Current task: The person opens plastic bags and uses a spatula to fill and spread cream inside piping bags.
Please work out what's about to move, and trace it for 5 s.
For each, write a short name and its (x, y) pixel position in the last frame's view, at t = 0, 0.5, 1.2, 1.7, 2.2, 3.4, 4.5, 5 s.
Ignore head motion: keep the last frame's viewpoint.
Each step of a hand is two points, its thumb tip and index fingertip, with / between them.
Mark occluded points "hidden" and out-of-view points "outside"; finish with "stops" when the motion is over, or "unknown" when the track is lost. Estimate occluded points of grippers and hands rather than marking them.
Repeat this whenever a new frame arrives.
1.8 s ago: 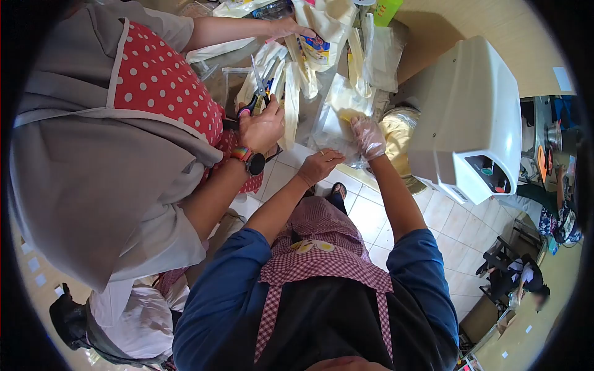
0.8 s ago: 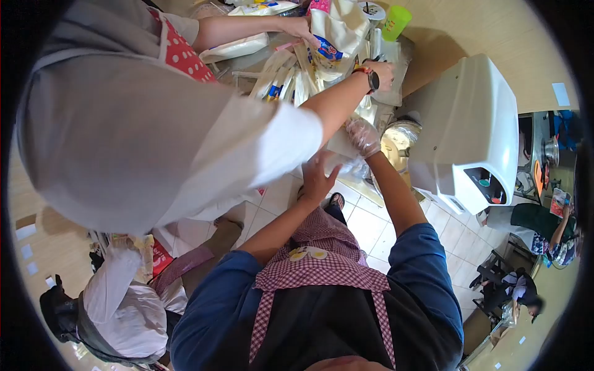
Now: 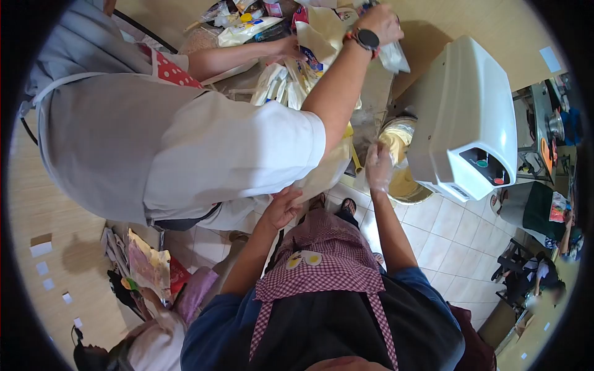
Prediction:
scraped clear plastic bag with blue label: (327, 170) (343, 195) (388, 215) (390, 211) (389, 201) (387, 199) stops
left hand: (297, 194)/(298, 179) (331, 214)/(325, 178) (386, 236)/(387, 208) (394, 227)/(396, 230) (392, 217)/(393, 221) (388, 218)/(385, 221) stops
right hand: (368, 148)/(375, 141) (357, 196)/(355, 188) (400, 211)/(391, 210) (400, 201)/(393, 198) (394, 186)/(391, 186) (391, 186)/(388, 187) (391, 189)/(388, 188) (396, 184)/(391, 183)

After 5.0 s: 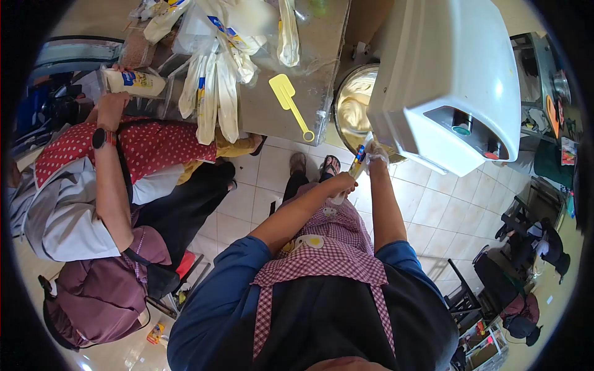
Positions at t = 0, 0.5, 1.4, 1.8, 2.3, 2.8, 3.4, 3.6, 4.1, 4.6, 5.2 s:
yellow plastic spatula: (291, 105) (291, 105) (291, 105) (291, 105) (291, 105) (291, 105) (294, 107) (308, 109) (325, 106) (317, 120) (295, 163)
scraped clear plastic bag with blue label: (358, 160) (355, 163) (371, 173) (338, 170) (194, 61) (180, 33) stops
folded cream-coated plastic bag: (288, 32) (288, 32) (288, 32) (288, 32) (288, 32) (288, 32) (288, 21) (299, 30) (297, 93) (276, 116) (279, 116)
left hand: (355, 181)/(357, 186) (354, 186)/(354, 190) (360, 183)/(360, 184) (294, 163)/(299, 158) (241, 170)/(247, 162) (230, 159)/(237, 151) (291, 54)/(282, 38) (288, 63)/(280, 48) (280, 131)/(285, 116) (267, 122)/(288, 124) (283, 121)/(309, 130)
right hand: (374, 141)/(369, 139) (358, 144)/(356, 146) (369, 173)/(370, 173) (348, 171)/(348, 171) (186, 50)/(196, 48) (258, 78)/(267, 75) (296, 113)/(301, 105) (311, 122)/(314, 116) (298, 104)/(297, 104) (287, 138)/(306, 127) (292, 179)/(291, 157)

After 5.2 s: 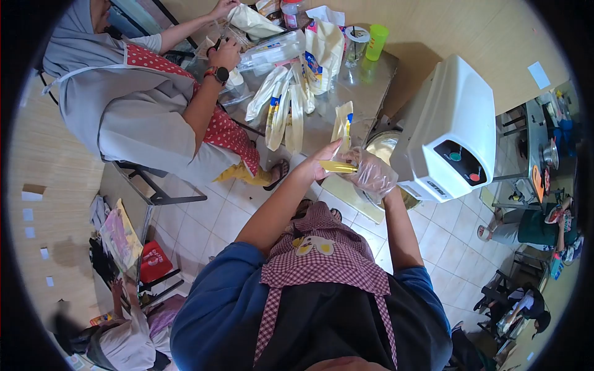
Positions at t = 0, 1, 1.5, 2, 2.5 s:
yellow plastic spatula: (345, 168) (342, 152) (383, 108) (383, 94) (367, 94)
folded cream-coated plastic bag: (341, 134) (344, 121) (356, 117) (358, 110) (347, 105)
left hand: (342, 139)/(355, 152) (350, 133)/(357, 143) (355, 117)/(354, 110) (346, 110)/(352, 103) (347, 104)/(347, 98)
right hand: (344, 176)/(345, 161) (347, 158)/(345, 141) (370, 116)/(368, 115) (369, 107)/(369, 104) (359, 107)/(359, 104)

